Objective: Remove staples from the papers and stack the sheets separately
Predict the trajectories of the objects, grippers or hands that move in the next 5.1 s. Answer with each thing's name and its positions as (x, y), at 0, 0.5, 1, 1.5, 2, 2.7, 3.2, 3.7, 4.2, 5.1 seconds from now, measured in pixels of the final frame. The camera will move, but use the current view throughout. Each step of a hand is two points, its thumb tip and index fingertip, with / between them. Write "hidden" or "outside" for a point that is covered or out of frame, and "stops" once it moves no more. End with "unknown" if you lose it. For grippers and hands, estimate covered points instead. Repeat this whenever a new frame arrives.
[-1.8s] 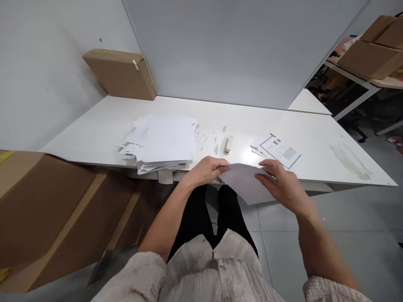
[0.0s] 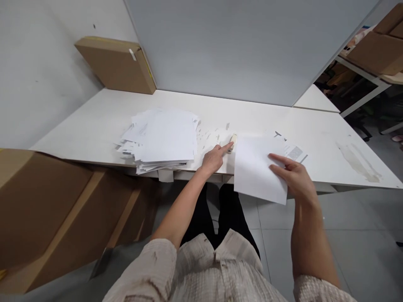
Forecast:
blank white paper set: (259, 168) (174, 136) (168, 136) stops
sheet with text and certificate print: (292, 150) (292, 150) (292, 150) (282, 147) (286, 149) (242, 157) (238, 154) (234, 159) (216, 163) hidden
sheet with dense text: hidden hidden hidden hidden hidden (288, 155) (285, 156) (289, 167) (239, 160) (248, 140)
left hand: (220, 154)/(231, 144) (225, 155)/(228, 145) (221, 153)/(228, 144) (222, 153)/(228, 145) (227, 153)/(226, 141) (219, 149)/(220, 142) (220, 150)/(222, 143) (223, 150)/(226, 147) (216, 145)/(226, 147) (229, 137)/(230, 131)
right hand: (271, 166)/(269, 156) (184, 127)/(183, 120) (271, 153)/(278, 144) (281, 155)/(278, 156) (292, 153)/(287, 153) (259, 146)/(266, 140) (265, 143)/(262, 146) (323, 152)/(320, 161) (256, 134)/(253, 136) (266, 140)/(265, 139)

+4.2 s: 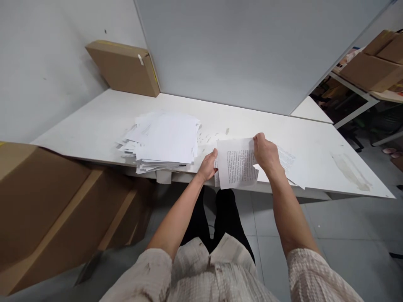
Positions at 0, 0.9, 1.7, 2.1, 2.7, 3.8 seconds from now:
sheet with dense text: (238, 164) (247, 145) (245, 146) (239, 155) (247, 161) (242, 183)
left hand: (217, 148)/(226, 151) (230, 141)/(231, 136) (221, 143)/(214, 132) (227, 156)/(225, 146) (227, 156)/(227, 155) (222, 157)/(226, 149)
right hand: (255, 140)/(252, 142) (264, 145)/(263, 145) (263, 144)/(261, 143) (249, 150)/(247, 151) (256, 151)/(255, 152) (252, 178)/(249, 172)

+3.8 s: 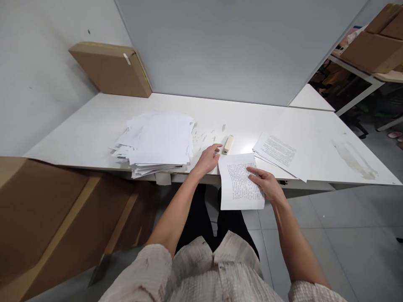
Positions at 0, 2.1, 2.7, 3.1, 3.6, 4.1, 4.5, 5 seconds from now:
sheet with dense text: (241, 180) (168, 140) stops
bordered certificate with dark patch: (278, 151) (278, 151) (278, 151) (279, 151) (254, 159) (229, 158) stops
bordered certificate with round seal: hidden hidden hidden hidden hidden (284, 154) (284, 154) (274, 154)
left hand: (218, 155)/(223, 146) (220, 155)/(225, 146) (215, 156)/(225, 145) (215, 156)/(225, 144) (234, 161)/(236, 153) (216, 153)/(217, 149) stops
right hand: (250, 175)/(247, 168) (205, 141)/(204, 131) (272, 157)/(271, 160) (270, 157)/(269, 160) (288, 158)/(281, 160) (273, 162)/(274, 160) (270, 161)/(270, 159) (288, 155)/(286, 155)

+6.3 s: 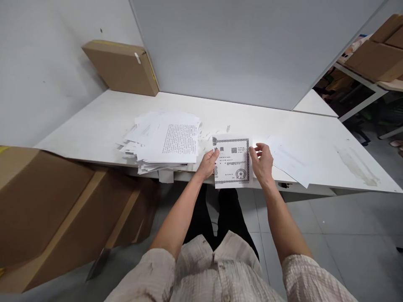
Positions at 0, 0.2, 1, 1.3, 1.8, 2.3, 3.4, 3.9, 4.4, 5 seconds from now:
bordered certificate with round seal: (232, 161) (233, 157) (242, 146) (242, 145) (239, 146) (241, 157) (245, 178) (261, 169) (174, 135) (174, 138)
left hand: (219, 150)/(224, 153) (220, 148)/(223, 153) (225, 146)/(223, 152) (225, 146)/(221, 153) (223, 145)/(221, 153) (225, 148)/(225, 155) (221, 152)/(233, 147) (221, 154)/(233, 147) (227, 155)/(229, 149) (221, 154)/(231, 144)
right hand: (251, 149)/(255, 146) (250, 152)/(249, 151) (257, 148)/(256, 146) (256, 148)/(255, 146) (254, 147)/(253, 145) (260, 159)/(269, 141) (256, 179)/(254, 170) (270, 171)/(270, 161) (187, 132)/(186, 123) (271, 161)/(277, 154)

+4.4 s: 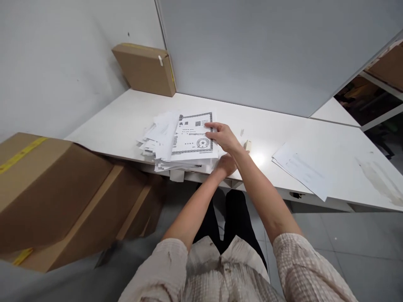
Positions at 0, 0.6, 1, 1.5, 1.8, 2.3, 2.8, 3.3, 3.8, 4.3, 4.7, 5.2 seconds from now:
blank white sheet: (301, 169) (301, 169) (305, 167) (305, 170) (263, 169) (255, 158) (256, 163) (238, 169) hidden hidden hidden hidden
blank white sheet: hidden hidden hidden hidden (307, 167) (301, 164) (319, 147) (259, 169) (257, 161) (262, 150) (261, 152) (262, 164)
left hand: (242, 159)/(245, 153) (235, 158)/(246, 149) (235, 158)/(246, 149) (262, 173)/(258, 156) (239, 155)/(239, 149) (235, 153)/(234, 146) (239, 155)/(240, 151) (236, 153)/(240, 154) (243, 150)/(244, 151) (243, 147)/(239, 154) (244, 146)/(245, 146) (251, 156)/(251, 151)
right hand: (206, 134)/(205, 125) (287, 170)/(293, 162) (292, 169)/(289, 170) (316, 174)/(306, 178) (282, 164)/(282, 160) (286, 165)/(283, 165) (349, 154)/(339, 152) (269, 147)/(267, 148) (275, 153)/(273, 149) (275, 152)/(274, 150) (273, 151)/(273, 147) (265, 158)/(263, 157)

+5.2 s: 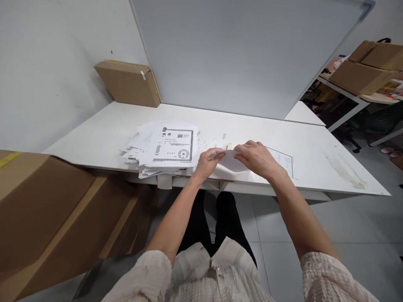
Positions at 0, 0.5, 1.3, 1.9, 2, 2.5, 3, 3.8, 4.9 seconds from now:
blank white sheet: (233, 160) (232, 156) (234, 156) (248, 174) (245, 177) (241, 178) (243, 192) (241, 181) (177, 146)
left hand: (226, 155)/(226, 151) (219, 156)/(219, 152) (218, 155)/(219, 153) (223, 161)/(221, 154) (224, 162)/(221, 154) (225, 162)/(224, 154) (223, 162)/(224, 155) (219, 160)/(230, 154) (224, 161)/(228, 154)
right hand: (239, 155)/(237, 155) (252, 154)/(252, 156) (251, 153)/(258, 159) (258, 161)/(256, 155) (257, 166)/(257, 156) (256, 176)/(265, 158) (250, 183)/(248, 175) (248, 174)/(246, 168) (208, 142)/(208, 134)

